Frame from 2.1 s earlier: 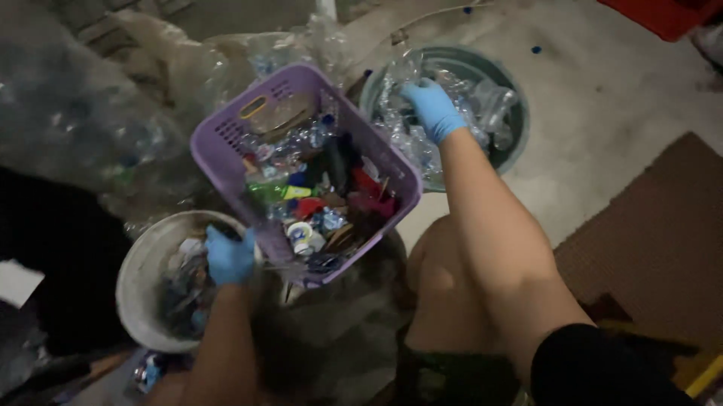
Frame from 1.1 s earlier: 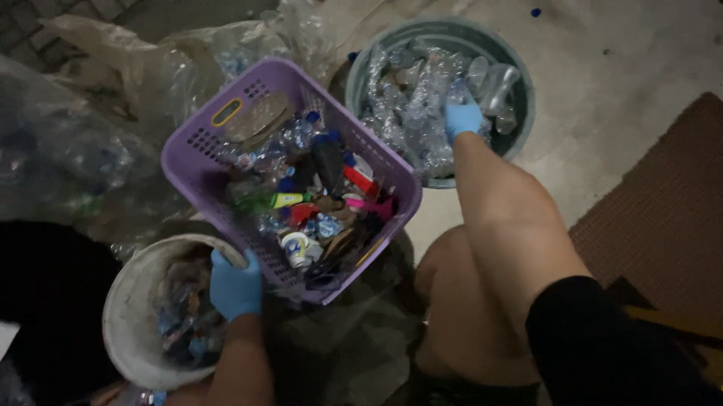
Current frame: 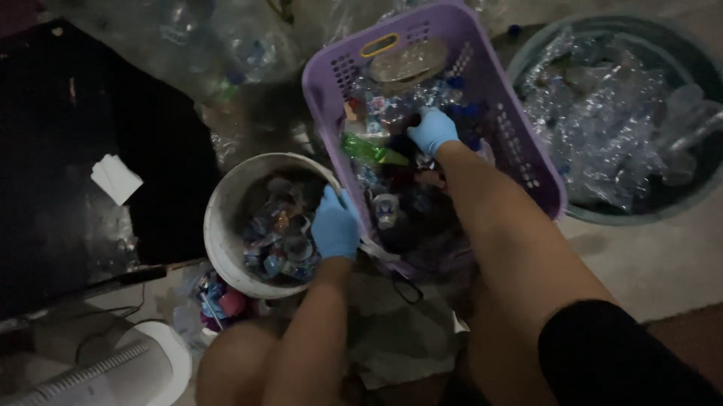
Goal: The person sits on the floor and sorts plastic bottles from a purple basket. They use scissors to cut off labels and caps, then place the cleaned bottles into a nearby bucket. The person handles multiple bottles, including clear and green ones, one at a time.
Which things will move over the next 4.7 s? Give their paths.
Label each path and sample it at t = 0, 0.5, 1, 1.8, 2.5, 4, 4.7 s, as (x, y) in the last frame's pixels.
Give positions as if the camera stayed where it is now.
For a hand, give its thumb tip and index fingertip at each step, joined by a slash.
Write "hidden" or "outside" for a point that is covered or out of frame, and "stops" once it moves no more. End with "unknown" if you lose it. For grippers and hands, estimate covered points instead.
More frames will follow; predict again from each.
small clear Aqua water bottle: (420, 101) (407, 105) (407, 171) (376, 288) (347, 302) (288, 245) (285, 265)
blue and white Aqua label: hidden hidden hidden (376, 284) (342, 285) (286, 228) (289, 245)
left hand: (342, 192)/(336, 194) (344, 190)/(338, 195) (361, 201)/(333, 182) (413, 316)/(391, 271) (376, 307)/(373, 280) (311, 253)/(280, 211) (274, 240)/(304, 244)
right hand: (408, 128)/(417, 117) (393, 108)/(399, 103) (436, 133)/(443, 139) (384, 242)/(422, 247) (363, 276)/(360, 221) (413, 268)/(417, 244) (411, 273)/(407, 252)

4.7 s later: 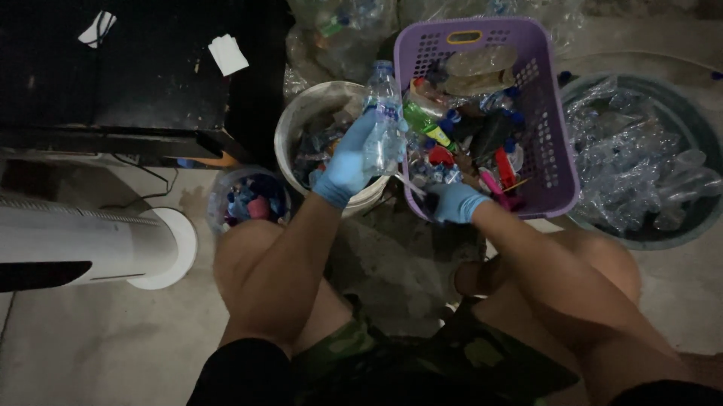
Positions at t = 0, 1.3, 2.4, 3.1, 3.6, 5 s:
small clear Aqua water bottle: (382, 121) (366, 114) (359, 110) (346, 111) (361, 111) (418, 137)
dark-handled scissors: (421, 195) (424, 170) (423, 169) (425, 193) (423, 202) hidden
blue and white Aqua label: (386, 112) (366, 110) (358, 102) (342, 101) (356, 102) (426, 129)
left hand: (380, 101)/(396, 116) (381, 115)/(371, 95) (371, 100)/(368, 80) (357, 93)/(350, 85) (371, 101)/(361, 84) (414, 125)/(416, 122)
right hand: (434, 213)/(435, 199) (434, 187)/(410, 196) (414, 192)/(405, 180) (430, 222)/(440, 209) (420, 173)/(426, 147) (425, 155)/(440, 107)

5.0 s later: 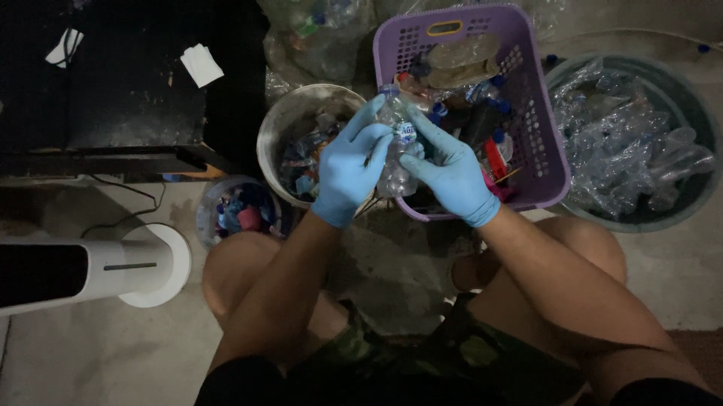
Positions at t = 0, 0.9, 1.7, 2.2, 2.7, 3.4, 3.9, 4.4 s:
small clear Aqua water bottle: (396, 142) (396, 140) (399, 140) (395, 141) (406, 136) (402, 129) (419, 112) (420, 124)
blue and white Aqua label: (403, 133) (396, 136) (398, 134) (383, 135) (384, 130) (383, 144) (329, 124) hidden
left hand: (390, 131)/(392, 128) (388, 131)/(381, 135) (395, 136)/(393, 137) (368, 124)/(364, 126) (397, 128)/(381, 112) (393, 136)/(379, 124) (348, 137)/(348, 134) (340, 104)/(320, 102)
right hand: (405, 159)/(416, 109) (380, 178)/(403, 119) (386, 178)/(405, 121) (406, 171)/(408, 112) (407, 156)/(407, 118) (388, 180)/(421, 100) (408, 160)/(443, 95) (408, 165)/(425, 116)

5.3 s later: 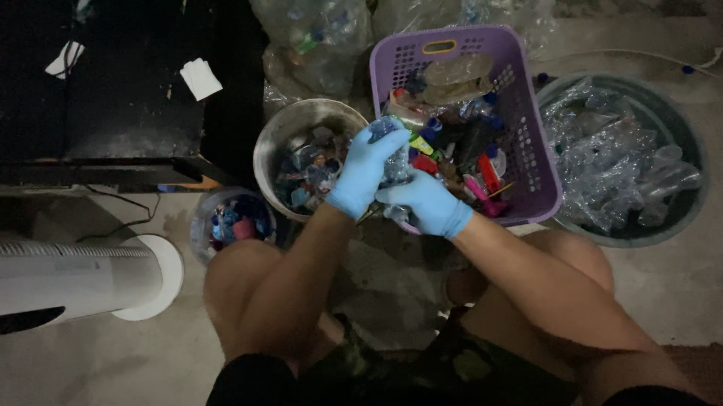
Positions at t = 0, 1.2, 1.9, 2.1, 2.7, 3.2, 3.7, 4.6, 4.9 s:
small clear Aqua water bottle: (394, 167) (394, 182) (382, 165) (383, 166) (407, 132) (592, 80) (627, 138) hidden hidden
left hand: (409, 136)/(404, 129) (423, 147)/(432, 134) (384, 127)/(385, 130) (377, 133)/(377, 138) (377, 100)/(371, 94) (382, 167)/(370, 165) (385, 165)/(367, 163) (385, 174)/(364, 165) (389, 174)/(368, 166)
right hand: (379, 195)/(378, 186) (384, 210)/(379, 207) (375, 187)/(384, 185) (379, 181)/(389, 183) (410, 158)/(415, 150) (584, 94)/(577, 99) (606, 136)/(602, 151) (616, 110)/(611, 109) (521, 99)/(521, 93)

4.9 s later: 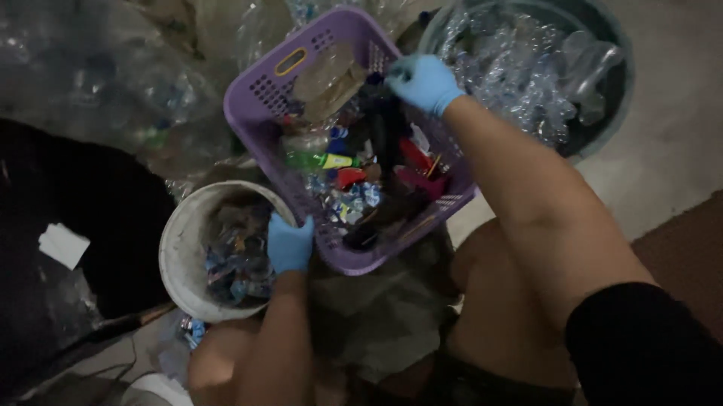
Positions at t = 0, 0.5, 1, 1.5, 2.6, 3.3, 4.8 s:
clear bottle with blue label: (367, 98) (367, 98) (354, 94) (356, 101) (236, 324) (228, 320) (157, 288)
left hand: (309, 217)/(286, 220) (311, 220)/(290, 221) (308, 218)/(290, 218) (309, 214)/(292, 216) (326, 250)/(276, 210) (313, 251)/(288, 219) (241, 215)/(232, 208)
right hand: (389, 80)/(389, 70) (370, 124)/(377, 95) (362, 101)/(384, 96) (364, 111)/(376, 106) (258, 227)/(273, 221) (259, 190)/(280, 194) (319, 171)/(329, 169)

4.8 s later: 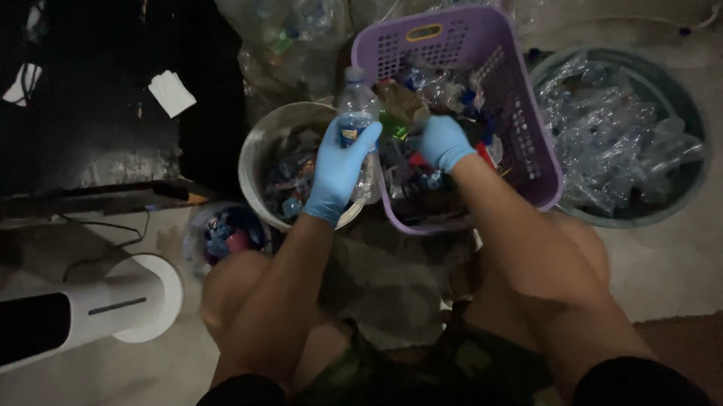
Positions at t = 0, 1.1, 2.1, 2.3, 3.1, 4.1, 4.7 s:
dark-handled scissors: (424, 138) (397, 117) (412, 99) (422, 94) (401, 166) (388, 158) (416, 177)
clear bottle with blue label: (359, 135) (386, 154) (363, 128) (358, 120) (333, 110) (333, 114) (287, 109)
left hand: (386, 127)/(368, 122) (397, 141)/(384, 126) (363, 118)/(357, 100) (343, 102)/(345, 88) (311, 82)/(329, 85) (315, 83)/(333, 84) (259, 84)/(277, 74)
right hand: (419, 135)/(426, 138) (400, 136)/(395, 132) (411, 117)/(408, 95) (416, 120)/(414, 97) (418, 171)/(394, 167) (390, 171)/(384, 165) (426, 182)/(418, 184)

